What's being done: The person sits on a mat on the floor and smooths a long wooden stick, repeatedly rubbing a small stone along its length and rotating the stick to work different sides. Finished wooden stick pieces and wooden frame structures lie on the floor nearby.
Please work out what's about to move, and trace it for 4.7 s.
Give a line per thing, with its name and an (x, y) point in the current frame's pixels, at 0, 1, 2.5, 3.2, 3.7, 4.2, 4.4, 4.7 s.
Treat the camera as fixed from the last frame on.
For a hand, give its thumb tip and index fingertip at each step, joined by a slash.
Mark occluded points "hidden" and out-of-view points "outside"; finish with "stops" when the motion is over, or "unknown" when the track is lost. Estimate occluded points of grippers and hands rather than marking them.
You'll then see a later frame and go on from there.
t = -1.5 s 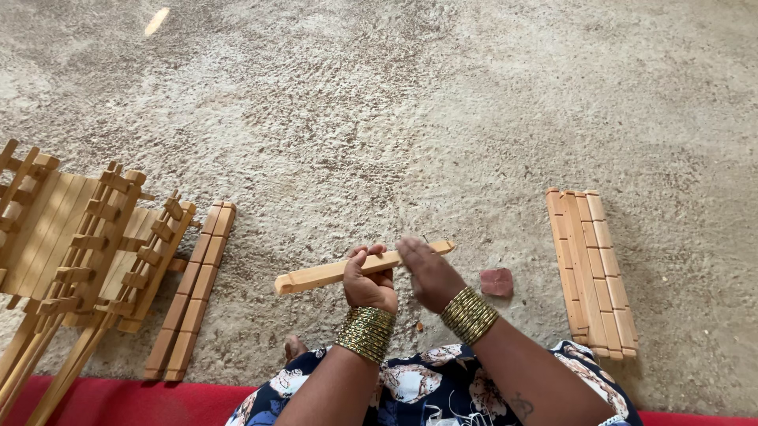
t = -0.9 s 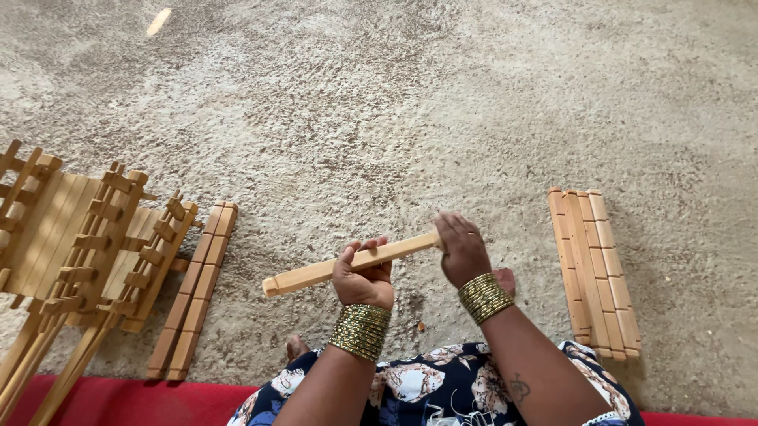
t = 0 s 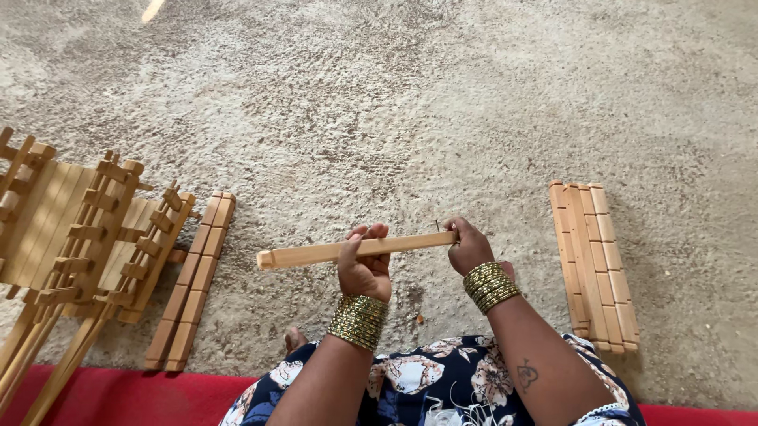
long light wooden stick with a nail: (360, 248) (346, 258) (343, 259) (340, 261) (330, 260) (339, 264) (341, 260) (340, 252)
small worn sanding piece: hidden (432, 227) (435, 219) (438, 225) (437, 221) (417, 232) (438, 221) (443, 220)
left hand: (358, 234)/(360, 228) (367, 249)/(354, 240) (370, 236)/(361, 237) (369, 242)/(354, 238) (366, 245)/(352, 237) (378, 258)/(366, 242) (373, 248)/(361, 236) (351, 232)/(362, 242)
right hand: (458, 243)/(447, 228) (439, 237)/(430, 218) (441, 223)/(429, 212) (444, 229)/(431, 211) (443, 225)/(437, 204) (424, 232)/(413, 220) (448, 230)/(434, 218) (446, 227)/(437, 215)

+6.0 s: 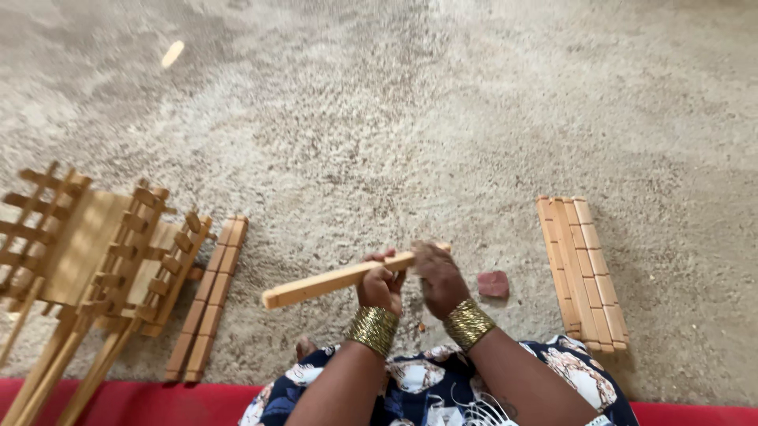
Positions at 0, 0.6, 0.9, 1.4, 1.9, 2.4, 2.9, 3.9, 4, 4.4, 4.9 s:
long light wooden stick with a nail: (359, 273) (379, 291) (374, 287) (372, 275) (375, 274) (377, 281) (384, 284) (382, 286) (381, 288) (377, 286) (376, 283)
small worn sanding piece: (420, 250) (443, 258) (455, 263) (457, 250) (460, 245) hidden hidden hidden hidden (455, 248) hidden
left hand: (389, 275)/(378, 258) (411, 286)/(407, 279) (385, 268)/(393, 269) (379, 259)/(383, 257) (383, 258)/(383, 258) (391, 266)/(390, 258) (401, 275)/(398, 264) (396, 273)/(395, 265) (396, 273)/(394, 263) (391, 271)/(390, 265) (375, 264)/(388, 265)
right hand: (421, 262)/(411, 249) (430, 298)/(419, 276) (451, 280)/(452, 259) (462, 259)/(452, 248) (457, 255)/(453, 239) (456, 258)/(453, 241) (436, 266)/(429, 253) (435, 273)/(429, 254) (422, 289)/(415, 267) (453, 259)/(456, 238) (442, 266)/(440, 248)

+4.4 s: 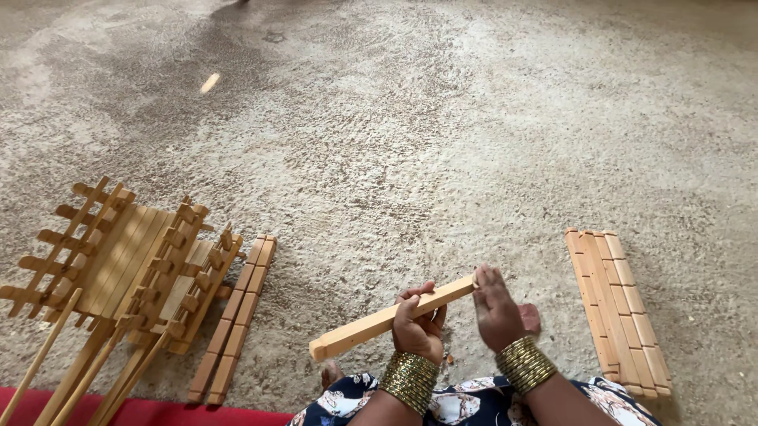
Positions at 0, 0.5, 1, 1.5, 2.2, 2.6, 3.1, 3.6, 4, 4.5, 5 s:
small worn sanding piece: (478, 278) hidden hidden hidden (467, 282) (467, 284) (434, 305) (476, 279) (438, 295) (487, 272) (456, 281)
left hand: (415, 298)/(414, 292) (400, 291)/(412, 293) (403, 294)/(413, 295) (399, 295)/(407, 297) (406, 293)/(413, 292) (408, 293)/(413, 290) (406, 294)/(415, 295) stops
right hand: (477, 289)/(480, 268) (466, 295)/(463, 277) (442, 329)/(430, 307) (453, 310)/(440, 296) (468, 294)/(466, 276) (466, 295)/(464, 276) (444, 325)/(434, 300) (477, 289)/(476, 272) (445, 321)/(436, 297) (487, 278)/(486, 260) (460, 287)/(452, 278)

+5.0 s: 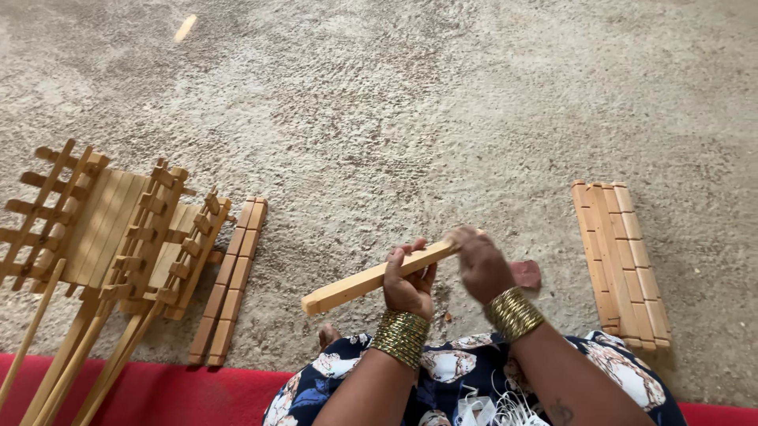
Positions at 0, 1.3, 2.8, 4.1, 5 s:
long light wooden stick with a nail: (394, 271) (376, 250) (401, 259) (355, 241) (338, 239)
small worn sanding piece: (456, 239) hidden hidden hidden (424, 267)
left hand: (399, 251)/(405, 250) (368, 240)/(377, 237) (414, 250)/(409, 233) (325, 234)/(354, 231) (310, 235)/(327, 228)
right hand: (460, 245)/(452, 236) (478, 235)/(468, 219) (430, 265)/(424, 248) (448, 276)/(428, 260) (438, 283)/(415, 275)

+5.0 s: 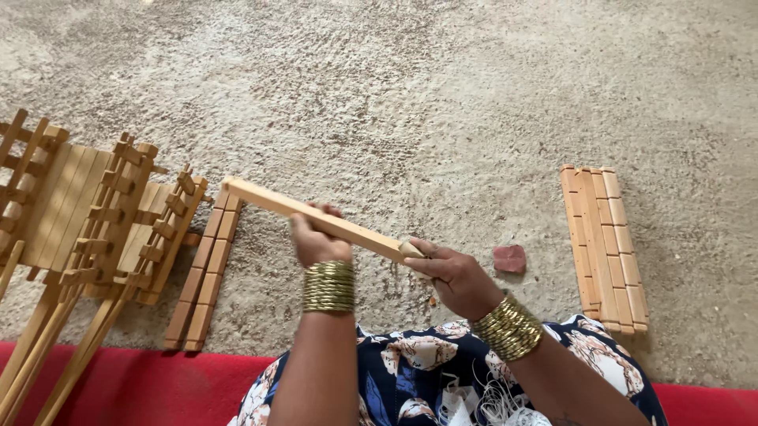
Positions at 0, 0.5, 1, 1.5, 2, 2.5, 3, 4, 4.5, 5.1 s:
long light wooden stick with a nail: (322, 221) (334, 196) (347, 207) (378, 206) (439, 232) (421, 223) (406, 220) (422, 225) (403, 228) (423, 231)
small worn sanding piece: (410, 251) (406, 276) (405, 266) (397, 256) (447, 219) hidden hidden hidden (415, 251) (440, 241)
left hand: (293, 217)/(311, 210) (335, 208)/(356, 204) (337, 210)/(362, 210) (368, 216)/(388, 216) (427, 230)/(436, 230) (408, 222)/(427, 225) (393, 216)/(416, 222) (408, 224)/(429, 235) (395, 214)/(411, 227) (413, 227)/(433, 234)
right hand: (423, 268)/(400, 259) (422, 274)/(396, 271) (418, 266)/(402, 266) (406, 261)/(396, 251) (458, 223)/(444, 213) (429, 244)/(417, 241) (421, 262)/(405, 262) (433, 249)/(412, 249) (433, 252)/(416, 248) (443, 243)/(444, 233)

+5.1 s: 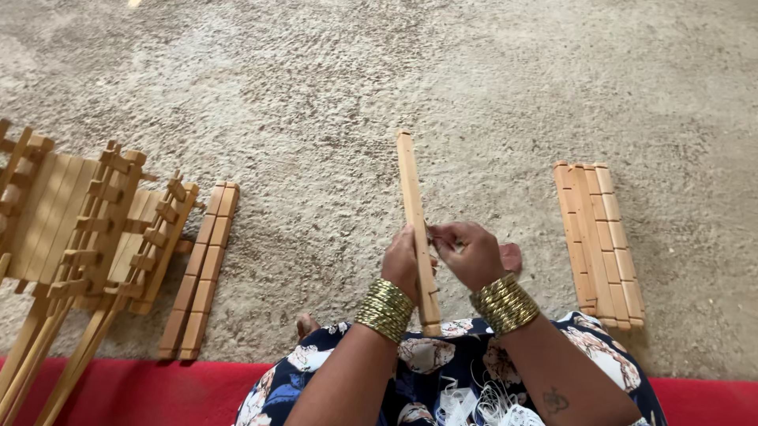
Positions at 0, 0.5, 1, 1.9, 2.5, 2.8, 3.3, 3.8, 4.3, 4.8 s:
long light wooden stick with a nail: (418, 231) (429, 242) (420, 238) (448, 268) (440, 261) (426, 246) (432, 242) (380, 222) (399, 235) (409, 242)
small worn sanding piece: (436, 240) (430, 217) (422, 221) (458, 196) (451, 195) (428, 209) (439, 210) hidden hidden hidden
left hand: (409, 227)/(428, 234) (413, 234)/(434, 241) (406, 231)/(426, 240) (435, 261)/(449, 255) (429, 255)/(441, 255) (417, 238)/(435, 244) (420, 234)/(437, 241) (368, 218)/(387, 220) (382, 229)/(404, 236) (394, 232)/(414, 242)
right hand: (438, 242)/(440, 232) (433, 232)/(425, 224) (427, 231)/(416, 225) (464, 207)/(454, 197) (456, 203)/(445, 199) (437, 214)/(423, 212) (446, 214)/(432, 211) (398, 263)/(386, 253) (405, 243)/(396, 236) (407, 241)/(399, 231)

